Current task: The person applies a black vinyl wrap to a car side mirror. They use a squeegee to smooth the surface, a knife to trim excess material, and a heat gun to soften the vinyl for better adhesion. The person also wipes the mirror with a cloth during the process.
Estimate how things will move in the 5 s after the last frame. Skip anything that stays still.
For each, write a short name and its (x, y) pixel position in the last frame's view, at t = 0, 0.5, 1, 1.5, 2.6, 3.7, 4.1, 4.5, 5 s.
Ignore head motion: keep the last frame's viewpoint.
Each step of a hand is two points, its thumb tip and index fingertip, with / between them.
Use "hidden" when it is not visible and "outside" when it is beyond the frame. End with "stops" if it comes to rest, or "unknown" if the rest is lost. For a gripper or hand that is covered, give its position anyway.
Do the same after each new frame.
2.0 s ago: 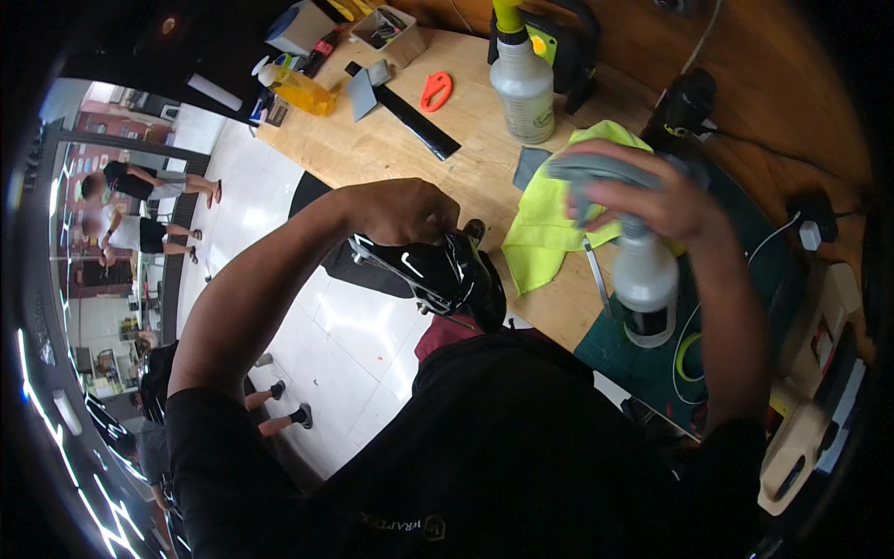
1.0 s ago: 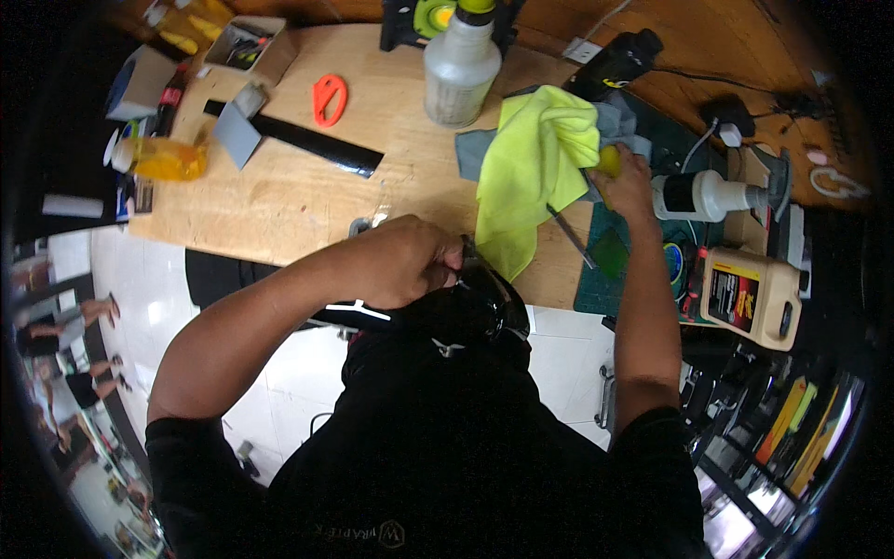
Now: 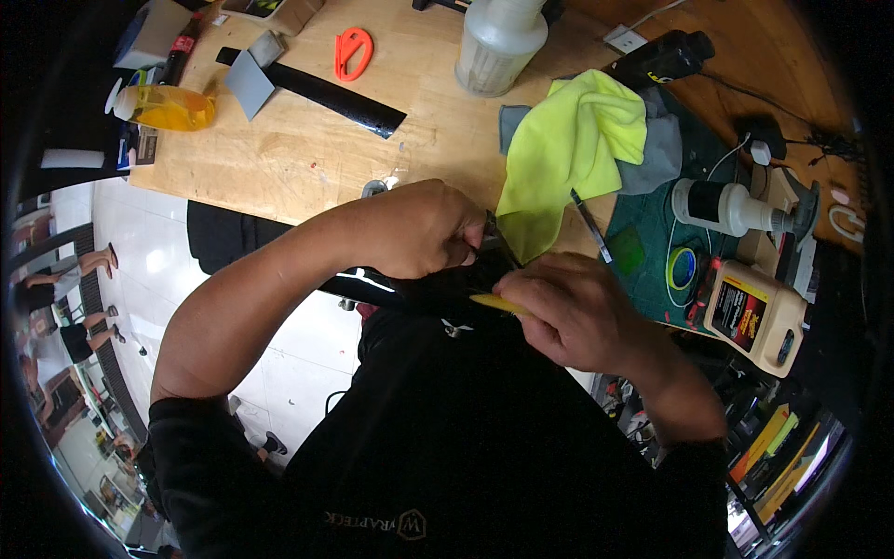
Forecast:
yellow squeegee: (503, 303) (489, 253) (490, 256) (653, 249) (393, 238) (463, 147) stops
neon yellow microfiber cloth: (573, 147) (573, 147) (573, 147) (573, 147) (573, 147) (745, 146) (360, 219) (480, 258) (336, 374)
black vinyl offcut: (492, 252) (499, 269) (506, 287) (512, 305) stops
left hand: (467, 258)/(466, 251) (441, 235)/(445, 218) (339, 244)/(347, 221) (343, 226)/(341, 218) (287, 195)/(299, 188) (244, 313)/(240, 301) (286, 342)/(284, 330) (291, 358)/(293, 352) (282, 257)/(282, 223)
right hand: (520, 308)/(517, 290) (487, 258)/(489, 236) (490, 264)/(498, 242) (664, 235)/(665, 225) (356, 234)/(362, 213) (765, 182)/(781, 158) (306, 243)/(308, 224) (481, 278)/(486, 253) (344, 387)/(334, 356)

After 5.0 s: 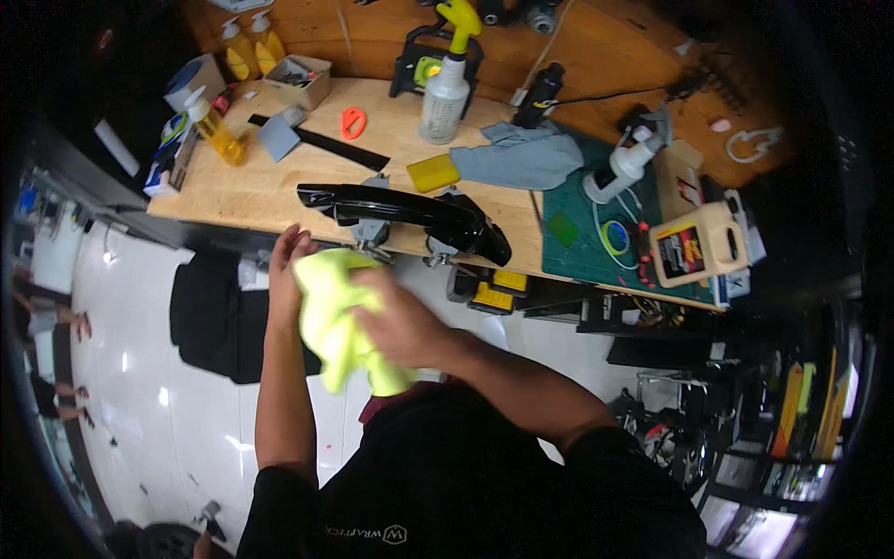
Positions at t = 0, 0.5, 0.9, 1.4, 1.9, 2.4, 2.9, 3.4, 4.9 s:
yellow squeegee: (433, 172) (433, 172) (433, 172) (433, 172) (433, 172) (433, 172) (433, 172) (422, 173) (389, 214)
neon yellow microfiber cloth: (345, 319) (446, 216) (426, 198) (529, 135) stops
small green squeegee: (562, 228) (562, 228) (562, 228) (562, 228) (558, 245) (599, 258) (543, 205) hidden hidden
left hand: (302, 242)/(300, 226) (339, 221)/(338, 209) (353, 221)/(356, 206) (337, 220)/(341, 211) (335, 225)/(336, 215) (344, 221)/(355, 208) (331, 232)/(333, 217) (334, 229)/(334, 213) (346, 226)/(349, 213)
right hand: (355, 316)/(350, 280) (424, 230)/(415, 204) (369, 218)/(360, 204) (558, 205)/(574, 190) (557, 234)/(579, 230) (613, 261)/(621, 239) (540, 207)/(551, 194) (439, 186)/(428, 164) (386, 233)/(390, 219)

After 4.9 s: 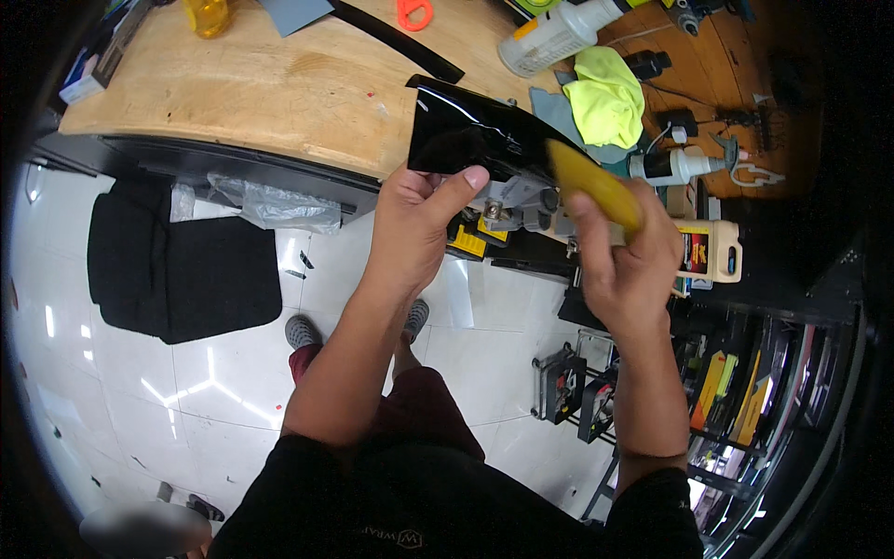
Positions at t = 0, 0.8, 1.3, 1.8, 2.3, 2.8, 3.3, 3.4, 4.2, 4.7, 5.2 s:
yellow squeegee: (595, 186) (487, 163) (596, 181) (646, 233) (612, 193) stops
slim metal utility knife: (598, 182) (598, 182) (598, 182) (598, 182) (598, 182) (591, 190) (634, 186) (654, 204) (632, 257) (636, 258) (642, 261)
left hand: (478, 169)/(478, 146) (419, 216)/(424, 193) (349, 320)/(349, 307) (500, 283)/(513, 251) (544, 229)/(520, 212) (550, 210)/(538, 208) (558, 195)/(547, 191) (558, 194)/(547, 190) (562, 202)/(555, 197) stops
right hand: (575, 210)/(592, 193) (504, 183)/(520, 171) (578, 193)/(585, 179) (649, 227)/(649, 210) (616, 188)/(623, 175) (573, 179)/(577, 176) (622, 174)/(611, 163) (642, 188)/(629, 171) (618, 234)/(610, 211) (624, 232)/(614, 210) (630, 228)/(618, 208)

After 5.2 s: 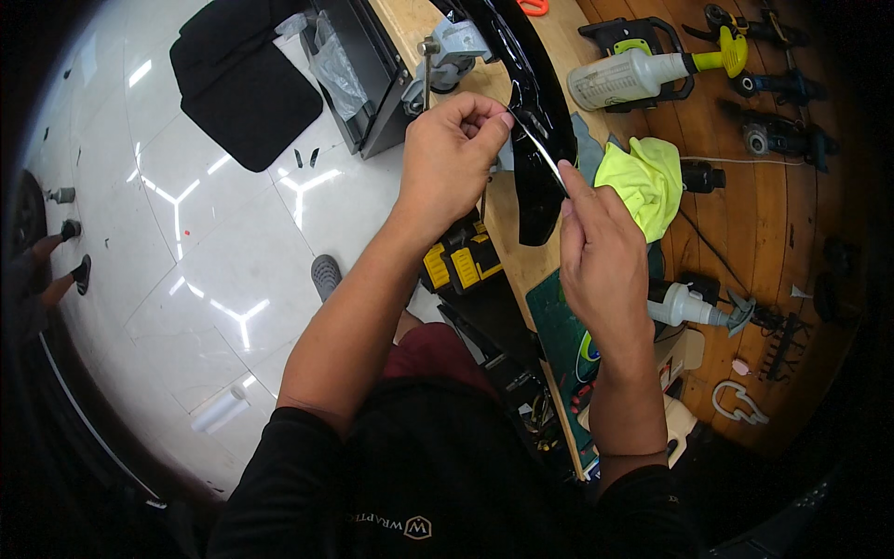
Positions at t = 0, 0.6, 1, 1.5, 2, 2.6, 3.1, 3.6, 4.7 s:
slim metal utility knife: (548, 161) (551, 165) (557, 184) (566, 202) (579, 211) (592, 208) (590, 188) (601, 178) (653, 213)
black vinyl offcut: (536, 203) (536, 203) (534, 198) (533, 199) (537, 204) (537, 209) (536, 205) (536, 206) (558, 180)
left hand: (508, 121)/(506, 122) (505, 121)/(501, 122) (495, 131)/(492, 123) (486, 145)/(481, 136) (479, 186)/(474, 178) (492, 242)/(499, 234) (515, 257)/(532, 252) (542, 265)/(560, 256) (563, 105)/(560, 96)
right hand: (572, 210)/(567, 168) (574, 215)/(569, 176) (570, 231)/(570, 192) (574, 243)/(572, 207) (587, 245)/(585, 210) (606, 233)/(600, 202) (621, 203)/(608, 175) (627, 188)/(617, 162) (626, 255)/(614, 243)

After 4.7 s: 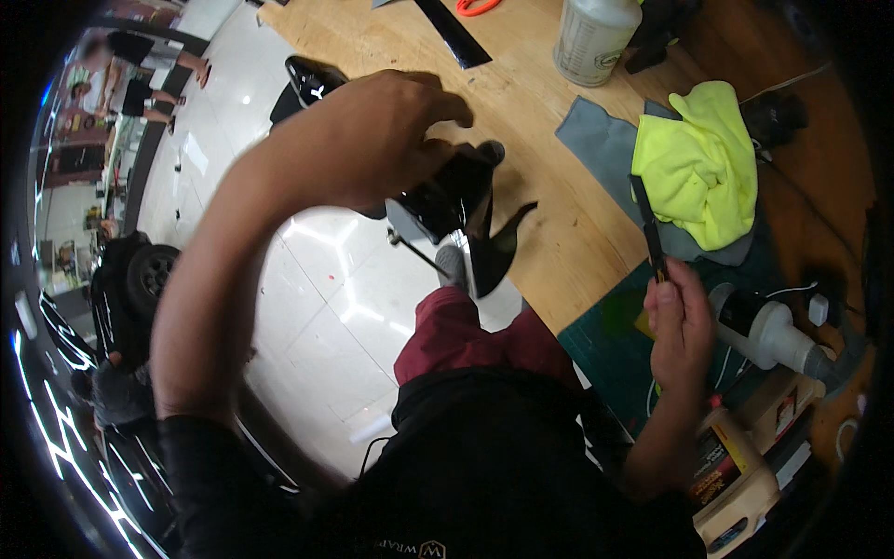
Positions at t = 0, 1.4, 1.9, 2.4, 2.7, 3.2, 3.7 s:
slim metal utility knife: (650, 231) (480, 240) (463, 220) (456, 204) (466, 221) (478, 251) (474, 254)
black vinyl offcut: (482, 231) (484, 204) (479, 202) (476, 198) (477, 201) (485, 207) (495, 218)
left hand: (444, 148)/(458, 129) (434, 161)/(459, 159) (442, 159)/(462, 158) (446, 156)/(467, 156) (449, 154)/(473, 157) (473, 150)/(498, 154) (519, 169)/(537, 172)
right hand: (662, 285)/(654, 266) (518, 289)/(524, 235) (499, 279)/(504, 225) (493, 263)/(494, 211) (503, 287)/(507, 231) (507, 313)/(512, 256) (488, 334)/(506, 283)

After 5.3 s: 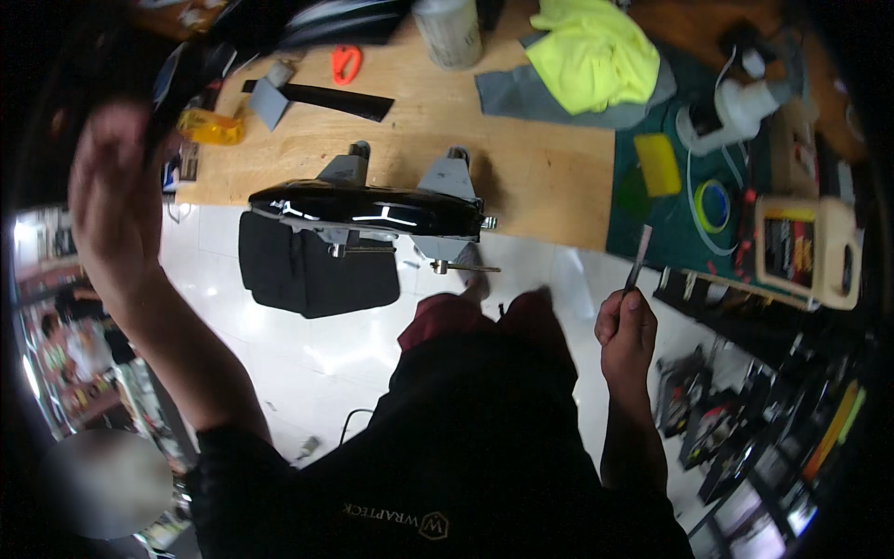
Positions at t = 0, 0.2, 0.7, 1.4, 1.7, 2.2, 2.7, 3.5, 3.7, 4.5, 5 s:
neon yellow microfiber cloth: (592, 56) (592, 56) (592, 56) (501, 113) (349, 193) (624, 170) (612, 84) stops
slim metal utility knife: (637, 263) (617, 210) (543, 142) (533, 170) (523, 196) (523, 196) (523, 196) (530, 171) (516, 167) (295, 238) (277, 252)
black vinyl offcut: (210, 49) (244, 350) (442, 386) (413, 330) (400, 303) (400, 303) (400, 303) (400, 303) (400, 303) hidden hidden
left hand: (116, 175)/(135, 136) (267, 369)/(274, 364) (420, 390)/(423, 388) (452, 381)/(450, 381) (422, 365)/(423, 362) (415, 391)/(417, 387) (430, 300)/(417, 266) (463, 266)/(427, 222) (312, 253)/(285, 240) (301, 223)/(315, 198) (304, 220)/(318, 207)
right hand: (623, 290)/(602, 309) (620, 237)/(607, 231) (565, 158)/(554, 138) (563, 183)/(540, 140) (310, 215)/(292, 187) (694, 224)/(706, 197) (545, 170)/(535, 128) (541, 177)/(533, 154) (537, 168)/(525, 149) (415, 254)/(428, 206) (332, 297)/(348, 273)

